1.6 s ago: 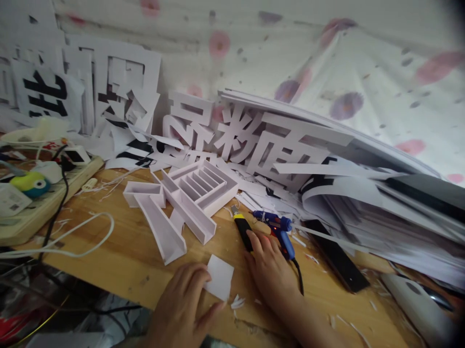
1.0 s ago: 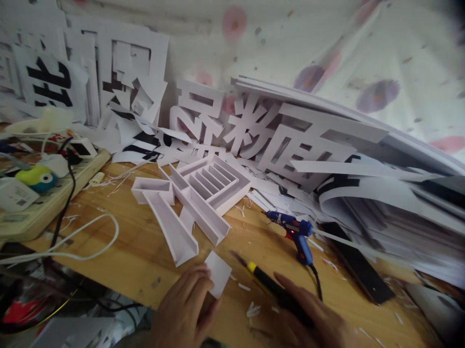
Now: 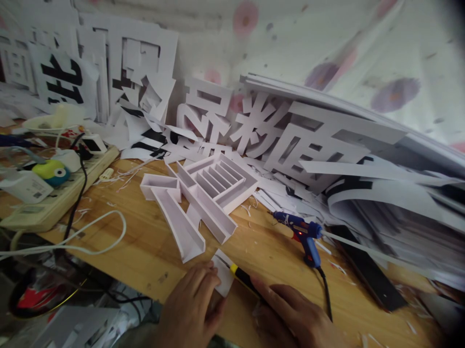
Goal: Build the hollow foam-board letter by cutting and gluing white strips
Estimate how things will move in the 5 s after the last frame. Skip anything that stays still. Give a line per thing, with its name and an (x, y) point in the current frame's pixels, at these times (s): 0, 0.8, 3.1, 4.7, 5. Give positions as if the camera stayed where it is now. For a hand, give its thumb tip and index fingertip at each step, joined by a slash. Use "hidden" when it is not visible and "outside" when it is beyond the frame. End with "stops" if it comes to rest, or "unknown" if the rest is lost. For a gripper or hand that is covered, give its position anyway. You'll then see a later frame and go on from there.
yellow and black utility knife: (251, 284) (249, 276) (266, 291) hidden (300, 286)
left hand: (214, 293)/(222, 288) (224, 290)/(221, 288) (219, 290)/(220, 288) (218, 289)/(220, 287) (215, 288)/(219, 297)
right hand: (265, 311)/(250, 275) (271, 312)/(244, 274) (287, 316)/(267, 281) unknown

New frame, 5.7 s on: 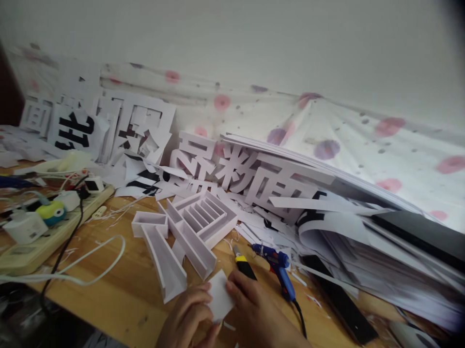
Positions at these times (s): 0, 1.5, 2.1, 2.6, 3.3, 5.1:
yellow and black utility knife: (245, 269) (245, 269) (245, 269) (247, 275) (264, 277) (273, 310)
small white foam-board piece: (219, 296) (217, 305) (213, 305) (219, 315) (228, 300) (224, 299)
left hand: (209, 316)/(212, 319) (209, 315)/(209, 312) (209, 318)/(203, 289) (212, 334)/(211, 286) (234, 316)/(218, 281) (233, 312)/(217, 276)
right hand: (227, 280)/(230, 297) (271, 325)/(268, 337) (234, 320)/(225, 309) (249, 286)/(247, 262) (242, 285)/(240, 276) (237, 334)/(225, 299)

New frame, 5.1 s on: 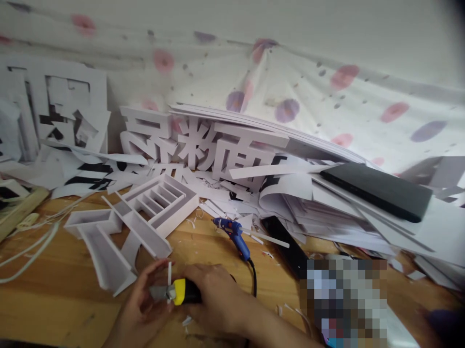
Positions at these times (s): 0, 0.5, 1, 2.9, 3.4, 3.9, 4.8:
yellow and black utility knife: (193, 291) (197, 279) (194, 295) (192, 278) (191, 287) stops
small white foam-board piece: (169, 282) hidden hidden (175, 285) (165, 294) (166, 290) (168, 284)
right hand: (179, 311)/(169, 283) (183, 295)/(180, 274) (189, 303)/(177, 290) (186, 288)/(178, 273) (187, 297)/(175, 290) (180, 306)/(167, 279) (193, 297)/(191, 292)

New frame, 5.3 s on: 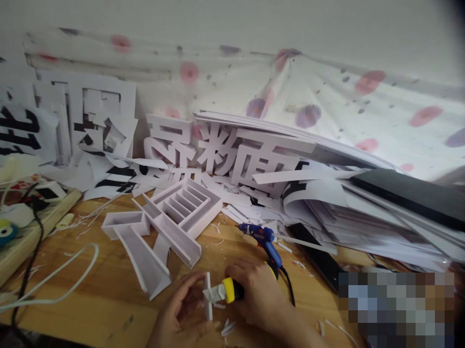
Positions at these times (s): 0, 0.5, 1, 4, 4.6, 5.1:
yellow and black utility knife: (237, 288) (242, 274) (235, 298) (226, 290) (234, 292) (235, 304)
small white foam-board piece: (208, 297) (208, 297) (209, 297) (200, 309) (207, 299) (205, 297)
right hand: (231, 293)/(230, 289) (240, 279)/(233, 275) (231, 301)/(230, 296) (211, 304)/(202, 287) (219, 302)/(224, 293) (226, 315)/(228, 305)

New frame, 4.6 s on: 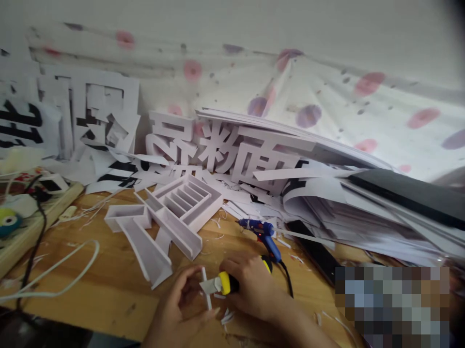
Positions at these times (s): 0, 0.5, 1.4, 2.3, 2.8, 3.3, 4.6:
yellow and black utility knife: (232, 282) (234, 294) (233, 293) (233, 291) (237, 284) (236, 286) (233, 269)
small white foam-board piece: (206, 289) (204, 287) (207, 288) (211, 300) (210, 302) (210, 303) (208, 295)
left hand: (211, 305)/(199, 270) (205, 309)/(200, 271) (209, 310)/(202, 273) (209, 318)/(205, 277) (208, 322)/(205, 277) (208, 323)/(205, 278) (208, 310)/(201, 272)
right hand: (218, 292)/(223, 283) (225, 304)/(227, 295) (227, 307)/(226, 299) (228, 299)/(229, 292) (229, 293)/(231, 289) (230, 293)/(230, 289) (225, 279)/(225, 277)

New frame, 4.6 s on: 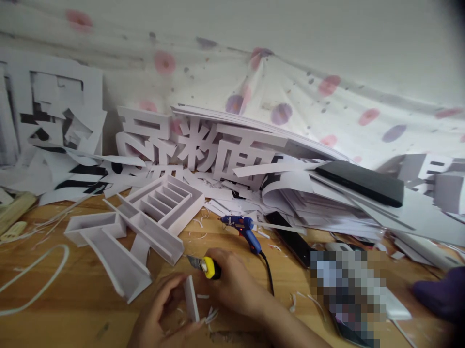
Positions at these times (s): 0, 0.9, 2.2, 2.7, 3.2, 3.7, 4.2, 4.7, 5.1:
yellow and black utility knife: (215, 269) (219, 265) (210, 283) (206, 284) (210, 277) (209, 260) (221, 258) (212, 290) (214, 286)
small white foam-board piece: (191, 299) (183, 292) hidden (182, 289) (183, 287) (180, 281) stops
left hand: (191, 314)/(184, 277) (189, 301)/(176, 273) unknown
right hand: (208, 279)/(207, 278) (216, 273)/(207, 264) (190, 295)/(199, 281) (195, 292)/(196, 281) (196, 284)/(197, 276) (204, 267)/(200, 256) (215, 267)/(211, 259) (213, 294)/(200, 296) (209, 290)/(199, 289)

